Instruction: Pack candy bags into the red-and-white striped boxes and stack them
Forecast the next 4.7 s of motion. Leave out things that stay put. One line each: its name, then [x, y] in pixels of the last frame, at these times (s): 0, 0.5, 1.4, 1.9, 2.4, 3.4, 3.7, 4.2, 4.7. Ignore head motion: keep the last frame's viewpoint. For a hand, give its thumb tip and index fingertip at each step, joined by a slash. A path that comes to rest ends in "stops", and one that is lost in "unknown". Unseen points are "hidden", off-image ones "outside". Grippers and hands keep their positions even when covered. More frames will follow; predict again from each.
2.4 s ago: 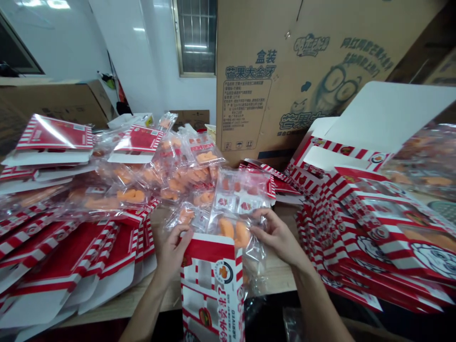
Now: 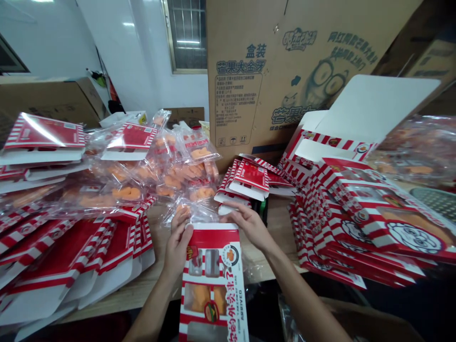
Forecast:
red-and-white striped box: [212, 288] [217, 286] [404, 205] [383, 193] stops
red-and-white striped box: [250, 178] [250, 178] [255, 177] [200, 150] [156, 270] [198, 275] [214, 283] [216, 284] [221, 287]
clear candy bag: [210, 271] [210, 287] hidden hidden hidden hidden hidden hidden hidden
clear candy bag: [182, 211] [182, 211] [182, 211] [182, 211] [195, 228] [225, 212] [235, 179] [232, 198] [231, 202]
left hand: [193, 224]/[197, 221] [196, 224]/[196, 232] [238, 191]/[245, 189] [155, 147]/[151, 148] [137, 210]/[132, 213] [208, 239]/[208, 215] [195, 215]/[191, 214] [192, 224]/[191, 230] [205, 234]/[202, 242]
right hand: [232, 211]/[226, 205] [245, 241]/[243, 241] outside [293, 223]/[285, 210] [205, 218]/[206, 216] [237, 190]/[235, 181] [237, 186]/[236, 183] [242, 212]/[235, 207] [245, 181]/[244, 169]

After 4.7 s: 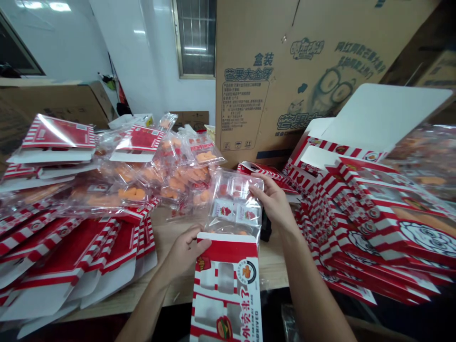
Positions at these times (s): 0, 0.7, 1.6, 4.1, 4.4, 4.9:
red-and-white striped box: [227, 294] [220, 290] [166, 245] stops
red-and-white striped box: hidden [253, 179] [244, 204] hidden [217, 280] [223, 292]
clear candy bag: [237, 207] [217, 280] hidden hidden hidden hidden
clear candy bag: [237, 276] [237, 276] [237, 276] [256, 252] [280, 172] [237, 208]
left hand: [209, 238]/[206, 246] [195, 235]/[191, 244] [212, 214]/[206, 182] unknown
right hand: [251, 186]/[250, 174] [235, 249]/[229, 258] [269, 209]/[262, 202] [259, 216]/[257, 206] [290, 179]/[292, 181] [251, 202]/[249, 198]

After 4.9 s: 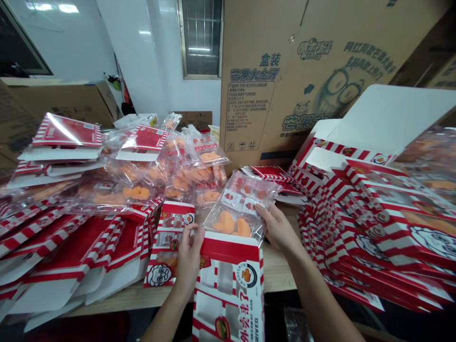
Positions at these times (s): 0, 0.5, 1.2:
right hand: [256, 203]/[253, 199] [260, 205]/[258, 201] [259, 212]/[255, 204]

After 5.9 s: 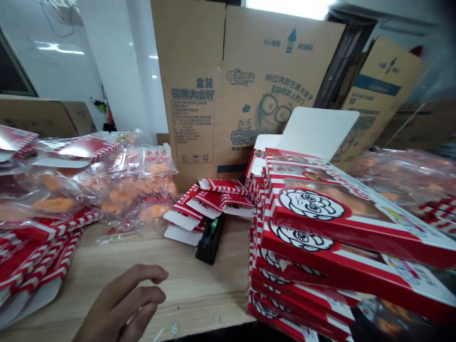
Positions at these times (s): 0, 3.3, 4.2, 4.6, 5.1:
red-and-white striped box: [224, 186] outside outside outside outside
clear candy bag: hidden [132, 257] [164, 198] [149, 228] [140, 266]

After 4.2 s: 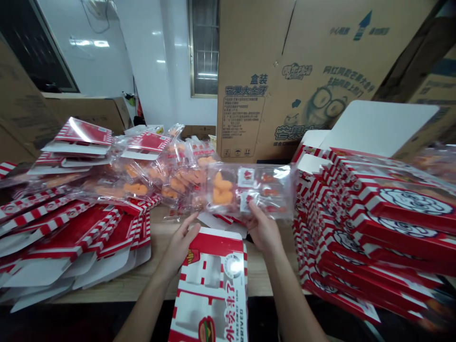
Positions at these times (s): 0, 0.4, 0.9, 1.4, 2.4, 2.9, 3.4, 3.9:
red-and-white striped box: [212, 290] [207, 294] [219, 319] [218, 313] [172, 257] [177, 259] stops
red-and-white striped box: [235, 195] [235, 195] [235, 195] [235, 195] [235, 195] [249, 195] [177, 180] [184, 286]
red-and-white striped box: hidden hidden hidden hidden [229, 211] [229, 211] [229, 211] [220, 222]
clear candy bag: [249, 190] [234, 213] [235, 241] [229, 256] hidden hidden hidden hidden
left hand: [202, 222]/[200, 215] [193, 222]/[190, 234] [202, 267]/[196, 285] [198, 268]/[193, 279] [174, 208]/[173, 200] [216, 201]/[223, 201] [133, 171]/[133, 172] [167, 250]/[170, 244]
right hand: [249, 203]/[248, 198] [249, 214]/[246, 215] [248, 224]/[243, 213] [248, 232]/[241, 228] [253, 253]/[250, 247] [263, 252]/[257, 247] [265, 253]/[259, 249] [219, 255]/[213, 244]

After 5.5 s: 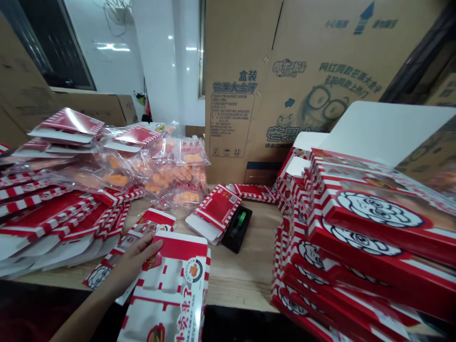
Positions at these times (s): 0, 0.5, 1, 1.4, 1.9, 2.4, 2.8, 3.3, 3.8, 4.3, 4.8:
red-and-white striped box: [167, 294] [141, 291] [115, 288] [94, 285] [111, 267] [140, 280] [110, 294] [111, 313] [112, 305] [121, 286] [151, 303]
clear candy bag: hidden hidden [156, 224] [150, 218] [171, 203] [183, 207] [182, 207] [178, 227] [187, 217] [169, 230] [171, 260]

